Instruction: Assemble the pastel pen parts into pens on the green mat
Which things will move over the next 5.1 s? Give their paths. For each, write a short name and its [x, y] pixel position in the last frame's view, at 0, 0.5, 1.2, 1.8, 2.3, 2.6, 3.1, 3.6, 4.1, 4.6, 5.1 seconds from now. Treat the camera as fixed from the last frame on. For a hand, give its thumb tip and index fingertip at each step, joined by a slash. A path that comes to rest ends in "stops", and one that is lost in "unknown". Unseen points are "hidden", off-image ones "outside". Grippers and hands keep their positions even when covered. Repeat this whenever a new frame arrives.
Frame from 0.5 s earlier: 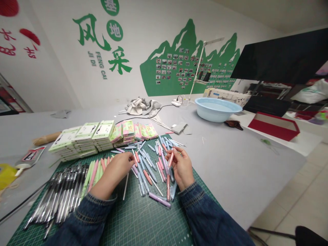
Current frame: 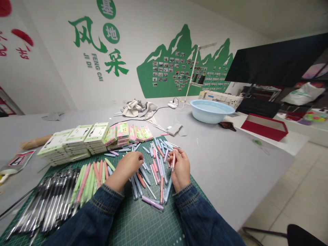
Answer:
pink pen barrel: [174, 161] [180, 159] [170, 158] [150, 169] [151, 170] [149, 170] stops
left hand: [142, 161]/[143, 163] [167, 162]/[168, 162] [155, 153]/[157, 148] [146, 156]/[146, 154] [146, 159]/[149, 158] [146, 159]/[147, 158] [146, 160]/[147, 159] [145, 160]/[148, 159] [145, 160]/[148, 159] [144, 160]/[147, 156] [145, 160]/[147, 160]
right hand: [175, 149]/[176, 149] [182, 148]/[182, 147] [173, 148]/[172, 146] [149, 162]/[149, 158] stops

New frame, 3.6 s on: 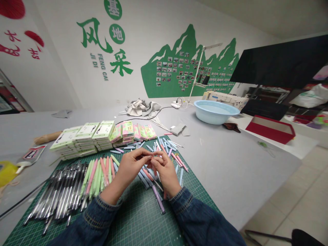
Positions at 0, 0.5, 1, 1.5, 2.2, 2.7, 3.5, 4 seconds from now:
pink pen barrel: [154, 168] [154, 168] [154, 168] [153, 168] [152, 169] [152, 170] [148, 175] [149, 177]
white pen refill: [125, 182] [125, 182] [125, 182] [125, 182] [125, 182] [118, 189] [139, 156] [140, 159]
left hand: [151, 156]/[153, 156] [151, 157]/[153, 156] [149, 156]/[152, 154] [151, 156]/[152, 157] [125, 172]/[124, 176] [126, 174]/[122, 179] [140, 153]/[141, 154] [141, 155]/[141, 159]
right hand: [153, 160]/[153, 155] [153, 160]/[153, 156] [154, 159]/[154, 155] [153, 160]/[154, 155] [152, 161]/[152, 158] [151, 161]/[150, 159] [146, 166]/[145, 164] [147, 164]/[145, 164]

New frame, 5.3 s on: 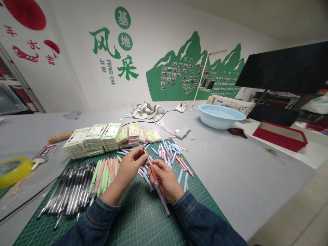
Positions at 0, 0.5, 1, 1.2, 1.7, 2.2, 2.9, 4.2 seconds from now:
pink pen barrel: [154, 174] [153, 177] [152, 177] [152, 177] [151, 179] [150, 180] [152, 180] [156, 178]
left hand: [148, 155]/[148, 157] [148, 156]/[147, 159] [149, 156]/[148, 157] [149, 155]/[148, 155] [150, 157]/[149, 159] [144, 151]/[142, 152] [143, 150]/[142, 152] [150, 155]/[153, 153]
right hand: [154, 165]/[151, 164] [152, 167]/[150, 167] [151, 168]/[150, 166] [151, 168]/[150, 166] [152, 168]/[150, 167] [150, 174]/[149, 166] [152, 170]/[153, 162] [153, 169]/[155, 162]

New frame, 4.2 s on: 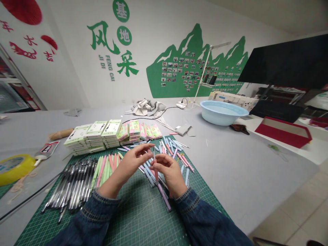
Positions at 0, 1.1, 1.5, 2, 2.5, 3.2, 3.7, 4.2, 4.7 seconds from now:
pink pen barrel: [156, 174] [158, 173] [157, 174] [158, 175] [161, 173] [165, 168] [165, 168] [164, 167] [161, 168]
white pen refill: [154, 156] [156, 157] [154, 157] [154, 156] [157, 156] [163, 153] [162, 153] [161, 153] [156, 156]
pink tapered pen section: hidden hidden hidden hidden hidden [139, 158] [140, 159] [138, 148] [146, 145]
left hand: [150, 151]/[153, 149] [147, 144]/[148, 139] [151, 144]/[151, 141] [154, 146]/[154, 144] [158, 153]/[157, 151] [136, 155]/[137, 156] [141, 158]/[141, 159] [143, 152]/[142, 148] [147, 145]/[148, 143]
right hand: [154, 165]/[155, 158] [156, 162]/[156, 159] [154, 163]/[155, 160] [155, 163]/[156, 159] [156, 161]/[154, 164] [162, 156]/[159, 155] [161, 156]/[159, 156] [160, 157]/[158, 157] [155, 161]/[154, 161]

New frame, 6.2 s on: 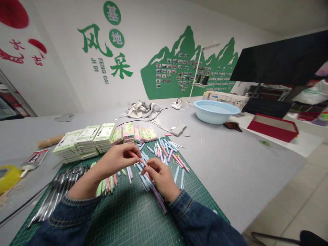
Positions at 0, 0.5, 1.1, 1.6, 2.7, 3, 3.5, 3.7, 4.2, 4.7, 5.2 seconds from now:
pink pen barrel: [151, 174] [152, 167] [151, 167] [151, 172] [148, 171] [150, 178] [150, 176] [143, 163] [141, 165] [134, 162] [90, 187]
pink tapered pen section: [135, 156] [144, 156] [145, 154] [144, 158] [141, 156] [143, 159] [139, 156] [134, 156] [135, 156] [129, 146] [96, 165]
left hand: [140, 159]/[141, 158] [148, 159]/[147, 162] [147, 159]/[148, 151] [144, 156]/[146, 154] [145, 157]/[146, 151] [145, 158]/[146, 155] [138, 154]/[140, 151] [131, 151]/[132, 150] [132, 152]/[133, 150] [134, 151]/[137, 149] [99, 169]/[94, 172]
right hand: [146, 168]/[145, 167] [144, 170]/[149, 165] [149, 162]/[145, 168] [150, 162]/[144, 170] [147, 165]/[144, 168] [148, 164]/[144, 175] [150, 163]/[143, 169] [152, 162]/[144, 156] [147, 169]/[141, 163] [144, 174]/[141, 159] [154, 163]/[154, 161]

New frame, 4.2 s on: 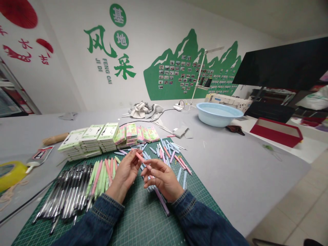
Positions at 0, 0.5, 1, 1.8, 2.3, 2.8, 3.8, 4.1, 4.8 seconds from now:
pink pen barrel: [146, 165] [140, 162] [95, 185] [98, 183] stops
pink tapered pen section: [139, 156] [134, 146] [100, 164] [103, 164] stops
light pink pen section: hidden hidden hidden hidden [162, 165] [162, 165] [158, 165] [155, 160] [163, 157]
left hand: [136, 152]/[137, 150] [139, 151]/[141, 149] [103, 168]/[98, 171] [147, 171]/[150, 169] [150, 175]/[153, 173] [156, 170]/[160, 169] [159, 167]/[162, 166] [159, 163]/[158, 160] [140, 146]/[140, 144]
right hand: [152, 169]/[146, 163] [148, 174]/[145, 159] [157, 164]/[157, 162] [163, 161]/[162, 158] [179, 159]/[176, 157] [181, 159]/[178, 158] [163, 162]/[159, 161] [160, 163]/[158, 160] [164, 156]/[160, 155]

